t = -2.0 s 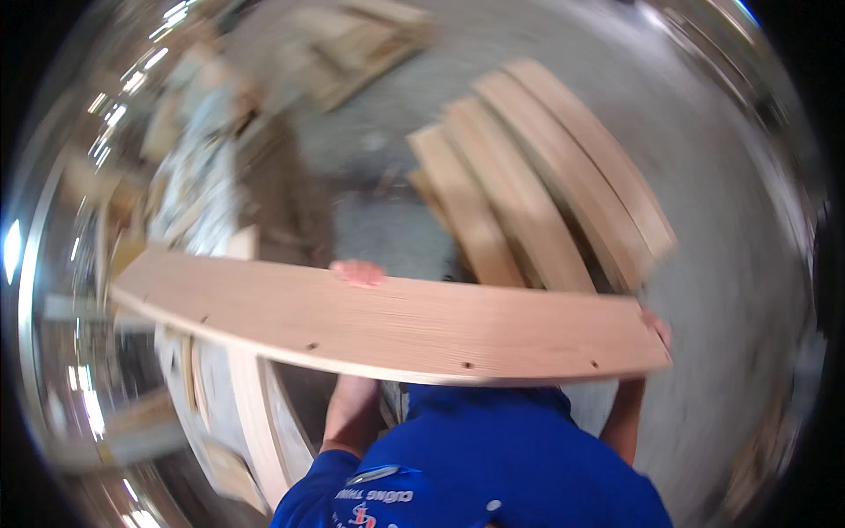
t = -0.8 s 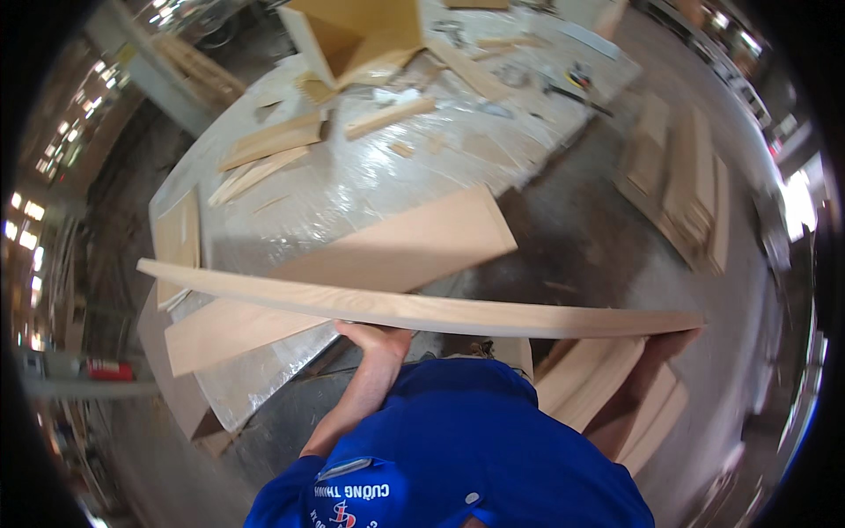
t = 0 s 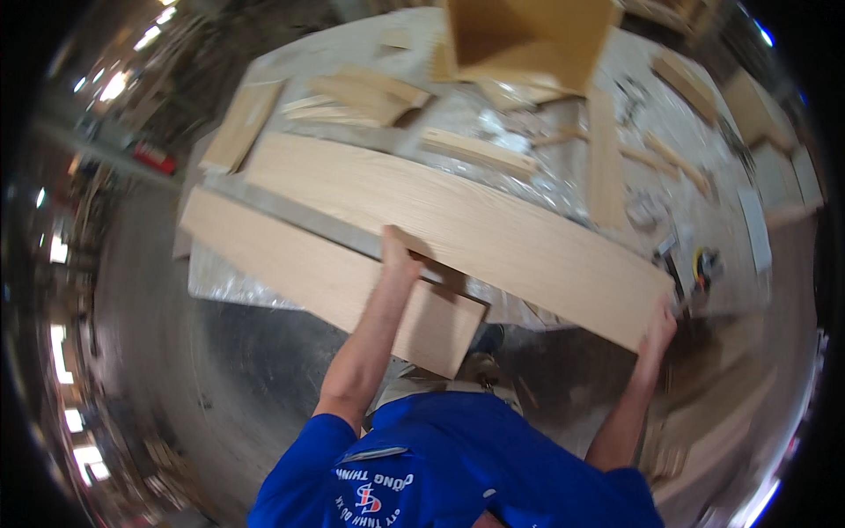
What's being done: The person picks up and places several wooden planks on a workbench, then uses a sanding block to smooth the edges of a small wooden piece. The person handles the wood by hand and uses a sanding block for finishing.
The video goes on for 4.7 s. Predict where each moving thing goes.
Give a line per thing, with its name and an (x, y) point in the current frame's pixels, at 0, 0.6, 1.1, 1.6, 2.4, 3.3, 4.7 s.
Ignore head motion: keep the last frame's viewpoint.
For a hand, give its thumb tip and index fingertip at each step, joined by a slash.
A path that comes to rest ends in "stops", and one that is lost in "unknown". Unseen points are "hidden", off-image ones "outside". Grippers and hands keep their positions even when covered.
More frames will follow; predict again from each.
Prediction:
long wooden plank with drilled holes: (456, 224) (499, 245) (514, 252) stops
long wooden plank with banded ends: (464, 450) (464, 450) (464, 450) (464, 450) (417, 429) (417, 439) (417, 483)
left hand: (386, 224)/(405, 224) (403, 212)/(409, 216) (474, 364)/(479, 364) (403, 447)/(408, 441) (349, 447)/(358, 446) (441, 465)/(439, 460) (318, 440)/(316, 433)
right hand: (664, 298)/(656, 300) (653, 302)/(645, 307) (524, 430)/(520, 428) (345, 468)/(342, 465) (337, 453)/(336, 445) (329, 470)/(329, 460) (319, 495)/(317, 492)

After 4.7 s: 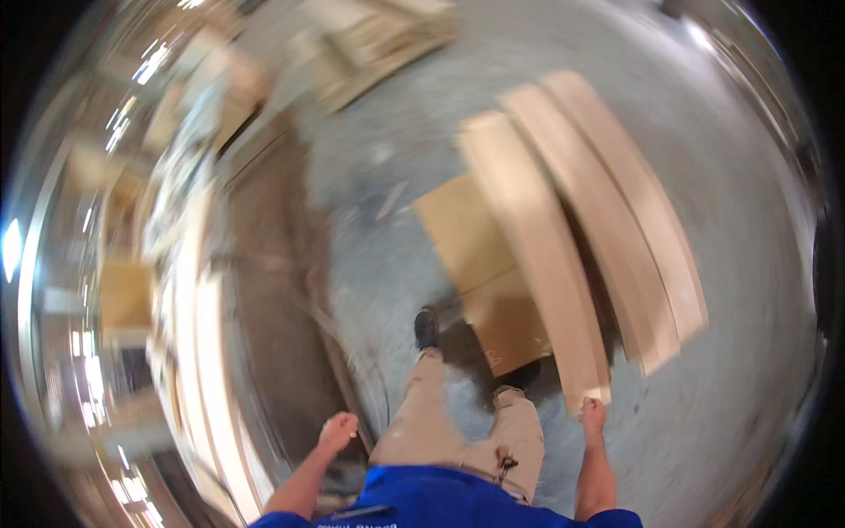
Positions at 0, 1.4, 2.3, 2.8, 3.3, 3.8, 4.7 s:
shorter wooden plank: (222, 396) (194, 369) (386, 276) (477, 264) (489, 274) (504, 292) (481, 241)
long wooden plank with banded ends: (544, 251) (548, 190) stops
left hand: (355, 415)/(355, 418) (224, 469)/(225, 471) (330, 216)/(335, 211) (446, 203)/(447, 203) (449, 238)/(446, 232) (406, 291)/(406, 288) (358, 339)/(364, 319)
right hand: (586, 396)/(585, 399) (184, 317)/(190, 309) (475, 442)/(483, 435) (505, 366)/(509, 366) (508, 356)/(505, 356) (524, 378)/(534, 387) (459, 374)/(468, 374)

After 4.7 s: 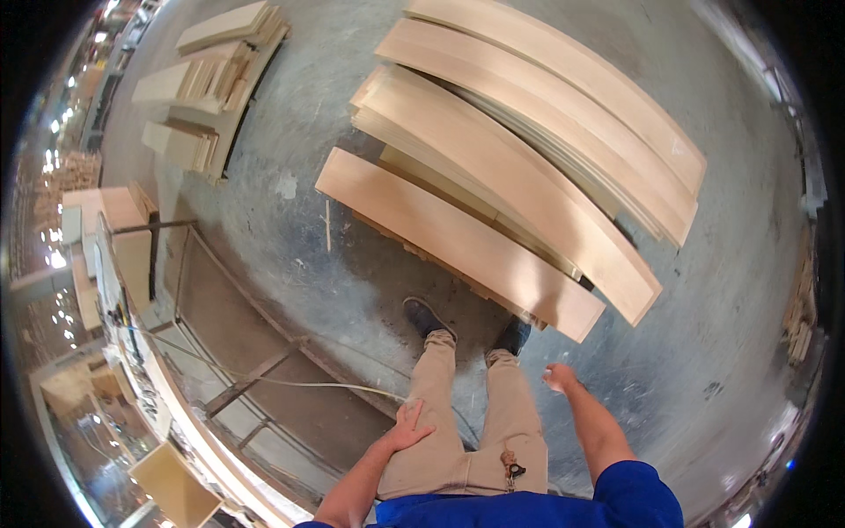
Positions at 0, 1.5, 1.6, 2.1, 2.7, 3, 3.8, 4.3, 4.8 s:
long wooden plank with drilled holes: (211, 451) (211, 451) (211, 451) (211, 451) (211, 451) (211, 451) (211, 451) outside outside
left hand: (431, 427)/(417, 399) (364, 368)/(360, 358) (348, 356)/(346, 348) (341, 321)/(342, 321) (331, 319)/(331, 319) (323, 336)/(325, 335) (232, 506)/(238, 503) outside outside
right hand: (541, 374)/(547, 366) (387, 255)/(397, 230) (358, 238)/(362, 214) (305, 185)/(301, 169) (302, 200)/(298, 185) (326, 229)/(326, 227) (188, 316)/(191, 313) (146, 415)/(153, 406) (147, 399)/(157, 392)

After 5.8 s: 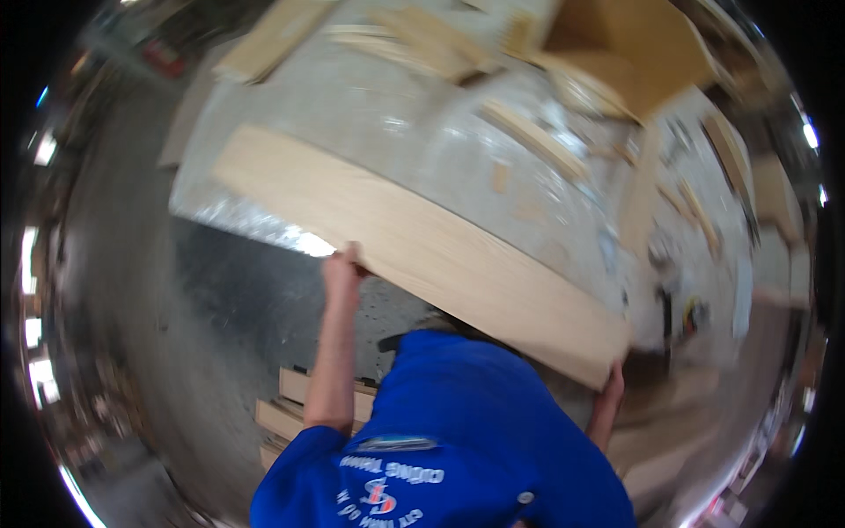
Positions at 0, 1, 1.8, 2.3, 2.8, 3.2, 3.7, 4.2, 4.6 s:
long wooden plank with drilled holes: (422, 244) (509, 269) (489, 233) (444, 282) (380, 235) (328, 220) (315, 215) stops
left hand: (352, 245)/(355, 246) (384, 198)/(376, 206) (396, 160)/(386, 157) (377, 288)/(342, 268) (263, 225)/(249, 220) (214, 165)/(194, 172) (214, 157)/(198, 160) (210, 162)/(198, 165) (206, 159)/(192, 160)
right hand: (617, 361)/(606, 353) (672, 347)/(658, 343) (681, 319)/(659, 327) (625, 379)/(635, 365) (613, 347)/(627, 343) (589, 331)/(606, 338) (553, 312)/(584, 322) (542, 317)/(571, 331) (537, 310)/(567, 322)

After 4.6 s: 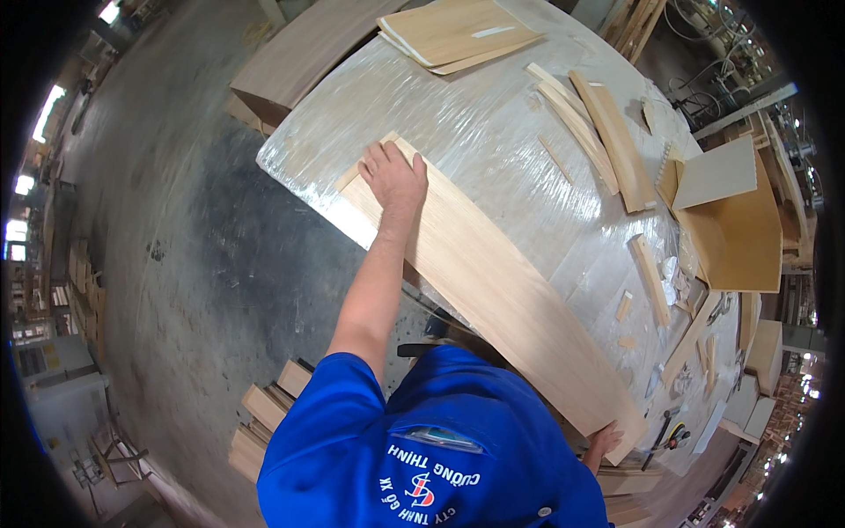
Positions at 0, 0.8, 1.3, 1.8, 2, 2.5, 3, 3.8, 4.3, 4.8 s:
long wooden plank with drilled holes: (488, 277) (506, 306) (553, 346) (572, 355) (576, 348) (552, 321) (543, 325) stops
left hand: (415, 157)/(392, 144) (432, 164)/(410, 140) (561, 335)/(559, 311) (629, 404)/(640, 385) (640, 383)/(641, 368) (637, 346)/(636, 335) (652, 407)/(661, 394) (639, 454)/(661, 429) stops
right hand: (615, 420)/(623, 431) (618, 433)/(628, 444) (636, 461)/(634, 460) (642, 458)/(636, 457) (649, 457)/(643, 456) (649, 427)/(640, 429) (669, 429)/(669, 429) (663, 434)/(664, 436) (669, 435)/(670, 436) (664, 446)/(670, 436)

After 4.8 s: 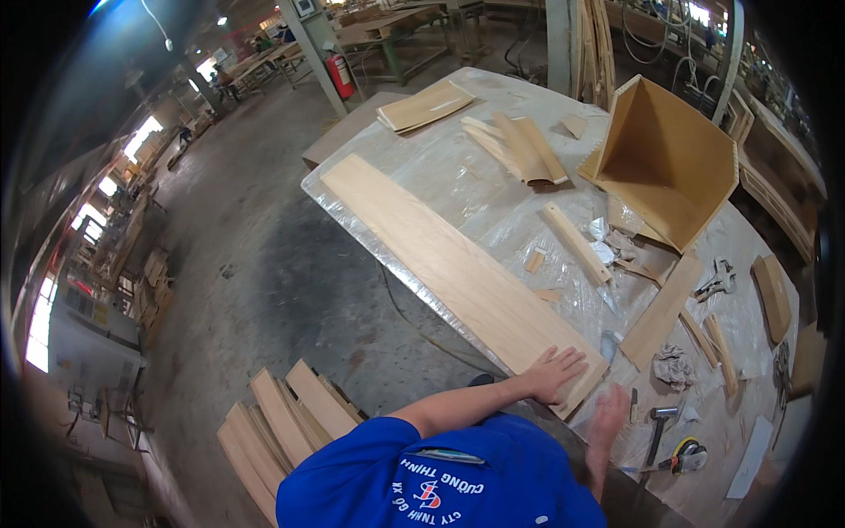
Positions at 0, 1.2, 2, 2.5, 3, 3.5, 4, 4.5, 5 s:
wide wood veneer sheet: (661, 312) (661, 312) (660, 289) (706, 333) (700, 367) (687, 329) (680, 335) stops
narrow wood veneer strip: (696, 334) (696, 334) (696, 334) (696, 334) (687, 293) (639, 233) (612, 266) (606, 335) (616, 347)
left hand: (556, 402)/(585, 363) (527, 189)/(527, 190) (584, 309)/(588, 309) (645, 267)/(648, 264) (665, 255)/(663, 252) (603, 224)/(603, 218) (594, 272)/(594, 270) (576, 358)/(577, 356) (598, 376)/(599, 378)
right hand: (601, 398)/(612, 385) (573, 336)/(597, 329) (642, 318)/(659, 325) (692, 355)/(692, 356) (687, 388)/(686, 388) (687, 343)/(685, 346) (670, 335)/(671, 336) (609, 332)/(608, 332) (625, 360)/(625, 359)

